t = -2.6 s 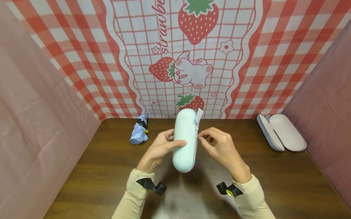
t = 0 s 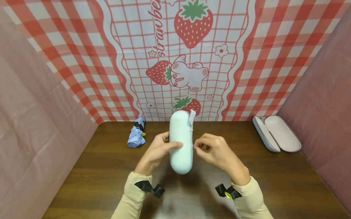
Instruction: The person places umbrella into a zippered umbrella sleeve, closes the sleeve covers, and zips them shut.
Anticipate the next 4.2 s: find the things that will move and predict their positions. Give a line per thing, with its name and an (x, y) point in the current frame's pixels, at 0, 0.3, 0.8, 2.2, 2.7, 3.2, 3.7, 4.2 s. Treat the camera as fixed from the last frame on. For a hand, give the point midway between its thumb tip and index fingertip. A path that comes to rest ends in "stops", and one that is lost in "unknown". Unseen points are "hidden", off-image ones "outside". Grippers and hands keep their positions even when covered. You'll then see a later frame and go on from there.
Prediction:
mint green zippered umbrella case: (181, 142) (181, 142) (179, 140) (176, 137) stops
left hand: (185, 138) (184, 137) (183, 135) (179, 132) stops
right hand: (199, 146) (199, 147) (198, 149) (195, 153) (195, 154) (195, 156) stops

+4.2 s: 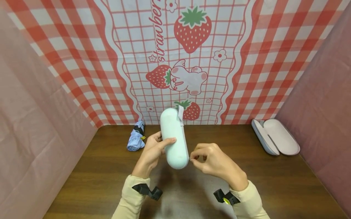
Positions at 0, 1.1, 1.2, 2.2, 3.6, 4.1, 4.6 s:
left hand: (177, 134) (175, 133) (174, 132) (175, 132) (178, 133) (176, 132) (169, 129)
right hand: (194, 160) (193, 163) (191, 165) (192, 161) (187, 144) (191, 143) (193, 146)

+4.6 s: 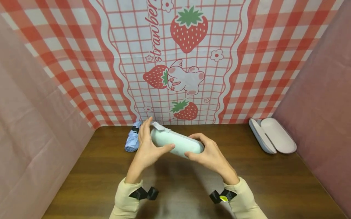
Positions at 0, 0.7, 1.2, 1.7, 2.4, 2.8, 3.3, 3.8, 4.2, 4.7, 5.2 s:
mint green zippered umbrella case: (177, 143) (181, 157) (181, 164) (181, 163) (183, 161) (180, 161) (178, 162) stops
left hand: (166, 129) (187, 153) (190, 161) (188, 165) (190, 159) (188, 159) (186, 158) (185, 160) stops
right hand: (190, 145) (190, 151) (188, 156) (188, 155) (189, 150) (193, 146) (198, 144) (199, 146) stops

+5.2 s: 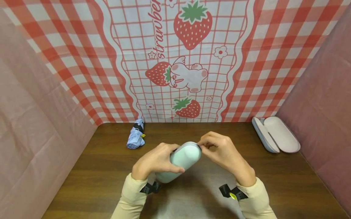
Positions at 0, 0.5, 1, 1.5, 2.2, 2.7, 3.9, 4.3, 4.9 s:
mint green zippered umbrella case: (179, 162) (179, 163) (178, 164) (178, 164) (177, 163) (177, 161) (182, 154) stops
left hand: (187, 160) (187, 162) (187, 163) (186, 162) (185, 160) (184, 159) (186, 150) stops
right hand: (203, 146) (207, 148) (202, 145) (204, 147) (207, 149) (208, 151) (202, 142) stops

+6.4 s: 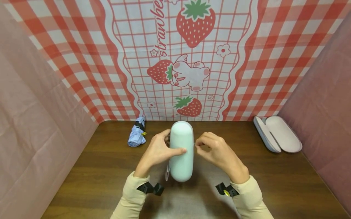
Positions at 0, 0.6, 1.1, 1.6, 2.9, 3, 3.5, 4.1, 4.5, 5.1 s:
mint green zippered umbrella case: (182, 151) (181, 151) (182, 151) (180, 150) (177, 146) (176, 147) (176, 146) (174, 144) stops
left hand: (185, 141) (185, 139) (185, 139) (182, 137) (178, 134) (177, 135) (176, 135) (174, 133) stops
right hand: (201, 146) (200, 146) (201, 147) (200, 148) (197, 153) (196, 154) (196, 154) (195, 156) stops

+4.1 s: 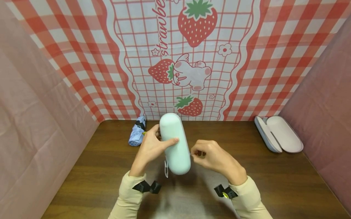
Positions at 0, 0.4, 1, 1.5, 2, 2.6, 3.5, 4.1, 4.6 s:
mint green zippered umbrella case: (175, 144) (175, 144) (174, 143) (174, 142) (173, 141) (172, 139) (171, 136) (175, 136) (179, 146)
left hand: (176, 133) (176, 133) (175, 132) (174, 132) (173, 131) (171, 129) (169, 127) (171, 129) (167, 137)
right hand: (196, 155) (196, 157) (196, 158) (195, 159) (196, 160) (196, 160) (195, 153) (191, 148) (196, 148)

